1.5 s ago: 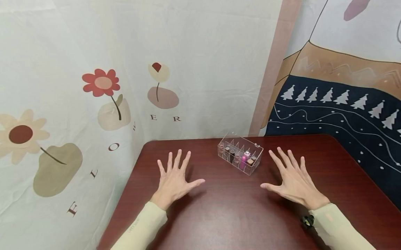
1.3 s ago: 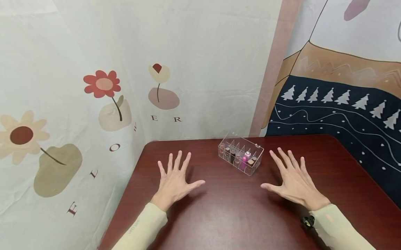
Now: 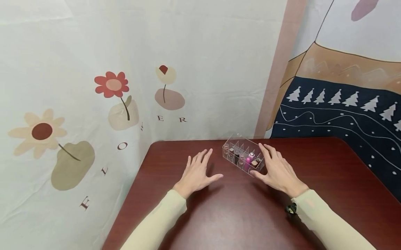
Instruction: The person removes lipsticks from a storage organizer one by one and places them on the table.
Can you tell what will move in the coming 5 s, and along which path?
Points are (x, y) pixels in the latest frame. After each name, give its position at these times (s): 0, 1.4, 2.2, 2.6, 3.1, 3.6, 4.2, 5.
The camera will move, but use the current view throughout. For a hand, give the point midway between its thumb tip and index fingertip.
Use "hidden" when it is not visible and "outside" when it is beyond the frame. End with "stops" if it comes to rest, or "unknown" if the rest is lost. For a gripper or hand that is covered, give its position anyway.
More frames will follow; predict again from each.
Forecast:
clear plastic lipstick organizer: (243, 156) (239, 160) (234, 170) (233, 177) (233, 183) (235, 186) stops
blue and pink gradient lipstick: (251, 157) (248, 161) (243, 169) (242, 174) (243, 181) (245, 184) stops
smoky translucent lipstick with round cap: (258, 161) (255, 164) (252, 170) (251, 175) (253, 181) (255, 184) stops
dark red lipstick with rose gold top: (254, 166) (253, 169) (252, 177) (252, 182) (254, 188) (256, 192) stops
left hand: (211, 162) (217, 160) (213, 165) (211, 173) (211, 181) stops
right hand: (250, 158) (248, 160) (244, 167) (242, 172) (244, 179) (246, 182) (243, 180) (238, 181)

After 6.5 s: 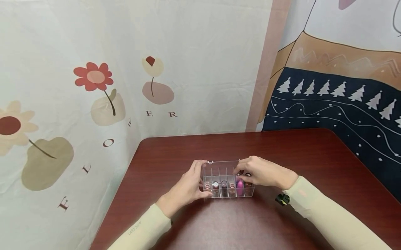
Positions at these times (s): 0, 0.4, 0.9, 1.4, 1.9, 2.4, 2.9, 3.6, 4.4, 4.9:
blue and pink gradient lipstick: (239, 177) (239, 177) (240, 174) (245, 163) (252, 155) (258, 155) (261, 159) (261, 163) stops
right hand: (232, 178) (232, 176) (234, 169) (240, 160) (249, 151) (254, 151) (255, 155) (255, 159) (254, 158) (252, 159)

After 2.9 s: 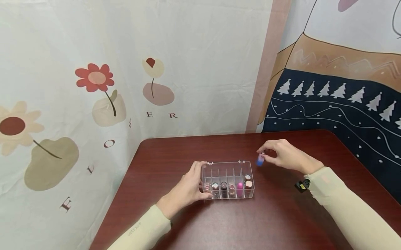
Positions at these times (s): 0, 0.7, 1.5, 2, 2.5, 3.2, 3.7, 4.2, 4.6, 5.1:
right hand: (255, 156) (255, 160) (254, 159) (251, 160) (247, 164) (243, 174) (242, 179) stops

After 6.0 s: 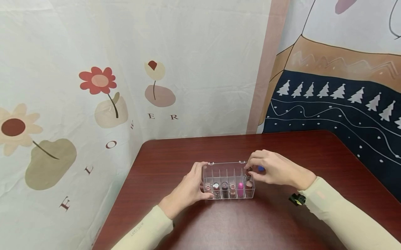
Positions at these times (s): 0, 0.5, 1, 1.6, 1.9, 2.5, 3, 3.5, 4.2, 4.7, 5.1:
smoky translucent lipstick with round cap: (248, 175) (248, 174) (248, 173) (249, 170) (250, 169) (255, 166) (262, 166) (267, 165) stops
right hand: (244, 173) (244, 172) (245, 170) (247, 167) (248, 166) (254, 161) (259, 161) (265, 161) stops

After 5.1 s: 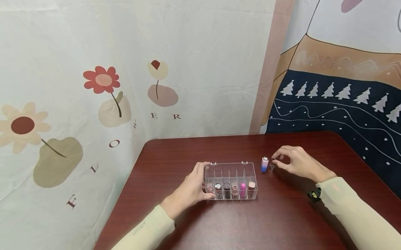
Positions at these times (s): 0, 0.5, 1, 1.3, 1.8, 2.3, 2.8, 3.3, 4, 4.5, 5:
right hand: (269, 162) (268, 160) (263, 163) (258, 167) (249, 177) (246, 184) (245, 187) (245, 187) (245, 187) (246, 183) (248, 177)

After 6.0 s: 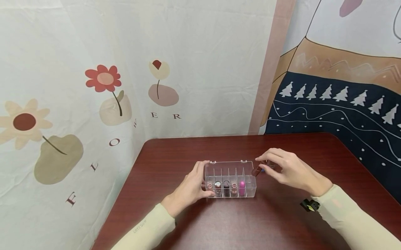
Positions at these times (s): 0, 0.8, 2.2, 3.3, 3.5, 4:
dark red lipstick with rose gold top: (258, 171) (269, 167) (282, 167) stops
right hand: (255, 165) (267, 164) (278, 163) (277, 162) (276, 161) (272, 160)

